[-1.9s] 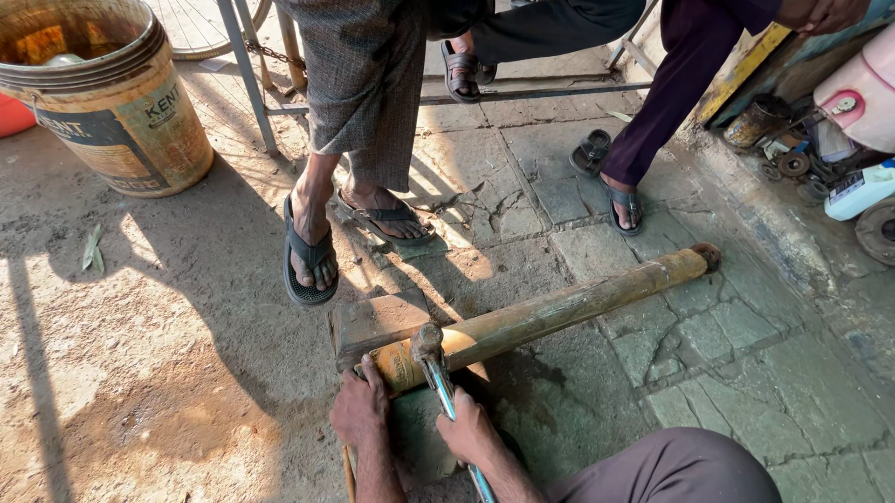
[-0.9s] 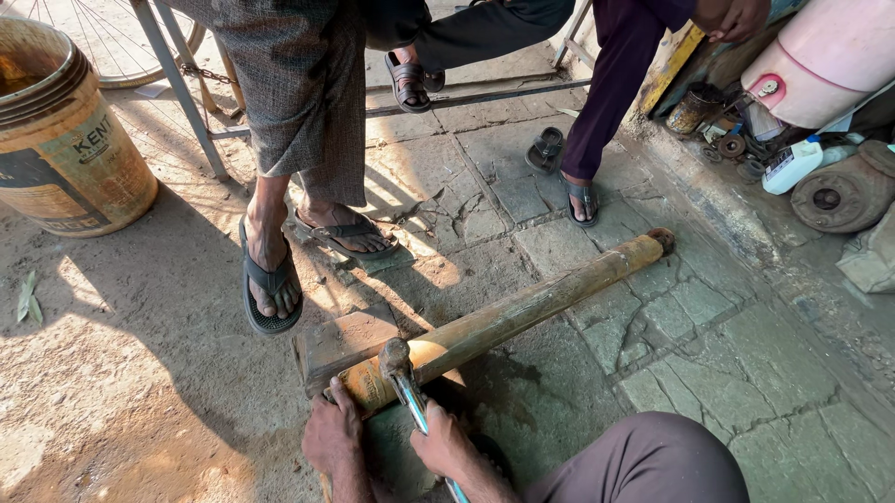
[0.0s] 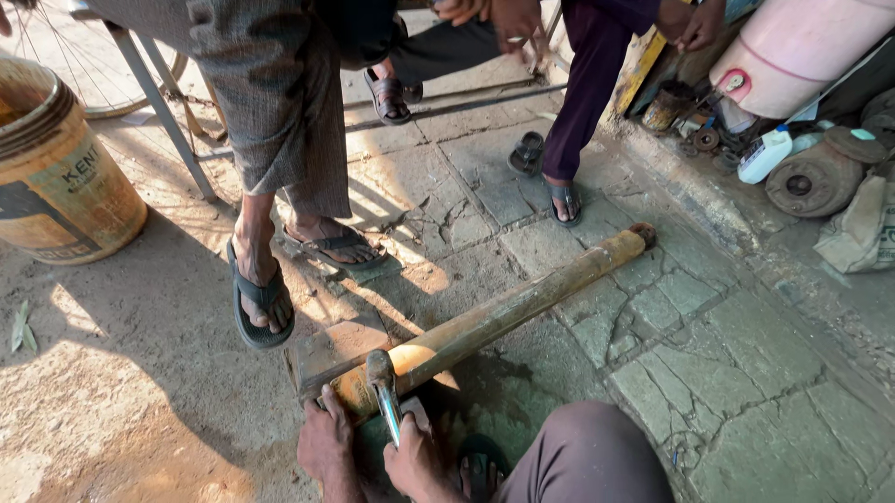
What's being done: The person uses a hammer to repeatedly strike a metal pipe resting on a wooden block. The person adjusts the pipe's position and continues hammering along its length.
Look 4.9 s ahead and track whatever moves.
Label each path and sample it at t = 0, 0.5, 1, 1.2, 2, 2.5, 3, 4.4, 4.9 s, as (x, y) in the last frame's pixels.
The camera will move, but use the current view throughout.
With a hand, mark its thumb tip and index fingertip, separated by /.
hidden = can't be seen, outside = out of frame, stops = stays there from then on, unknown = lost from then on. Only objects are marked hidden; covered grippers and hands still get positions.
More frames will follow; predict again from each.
hammer with shiny metal handle: (390, 411) (411, 424) (406, 427) (406, 428) (409, 430) (409, 430) hidden (430, 408) (428, 390)
left hand: (327, 387)/(314, 407) (328, 392)/(315, 410) (326, 395)/(311, 412) (327, 395)/(312, 414) (328, 396)/(312, 415) (327, 395)/(313, 416) (330, 395)/(331, 414) stops
right hand: (392, 445)/(407, 427) (411, 445)/(422, 427) (408, 452)/(422, 432) (409, 452)/(422, 436) (412, 453)/(423, 440) (411, 453)/(423, 438) (411, 432)/(425, 424) (412, 418)/(420, 412) (409, 402)/(420, 401)

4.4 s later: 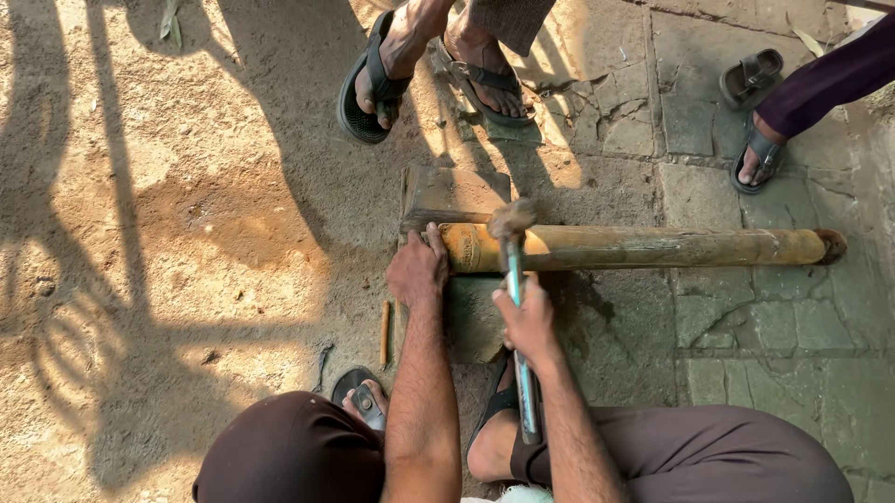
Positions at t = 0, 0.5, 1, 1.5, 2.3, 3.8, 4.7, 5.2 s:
hammer with shiny metal handle: (516, 293) (529, 279) (509, 289) (509, 288) (508, 287) (525, 276) (523, 269) (531, 268)
right hand: (496, 293)/(505, 291) (508, 279)/(515, 283) (495, 287)/(496, 274) (495, 287)/(496, 271) (493, 287)/(495, 270) (512, 282)/(518, 246) (508, 281)/(520, 242) (519, 278)/(526, 242)

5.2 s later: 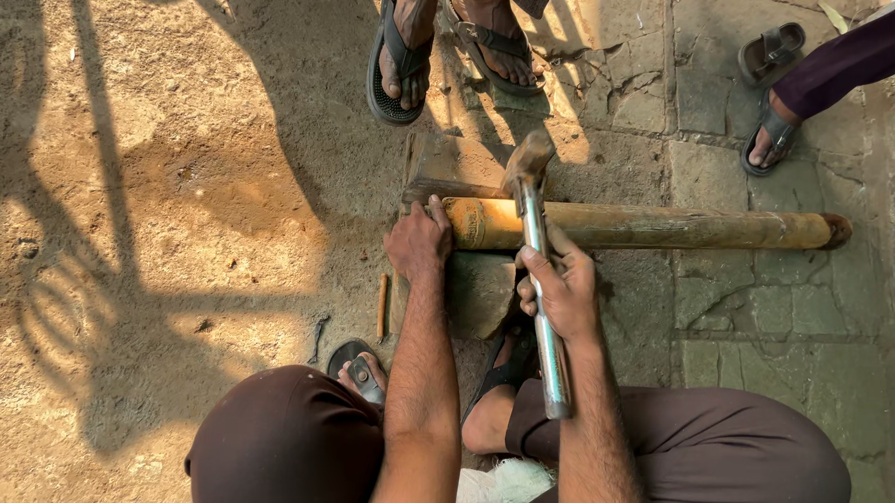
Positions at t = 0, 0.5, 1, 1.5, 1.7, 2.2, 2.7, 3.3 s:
hammer with shiny metal handle: (537, 245) (523, 257) (516, 257) (507, 268) (505, 268) stops
right hand: (525, 255)/(533, 218) (512, 257)/(518, 223) (499, 261)/(507, 235) (490, 272)/(497, 259) (489, 272)/(494, 261) (485, 271)/(490, 266) stops

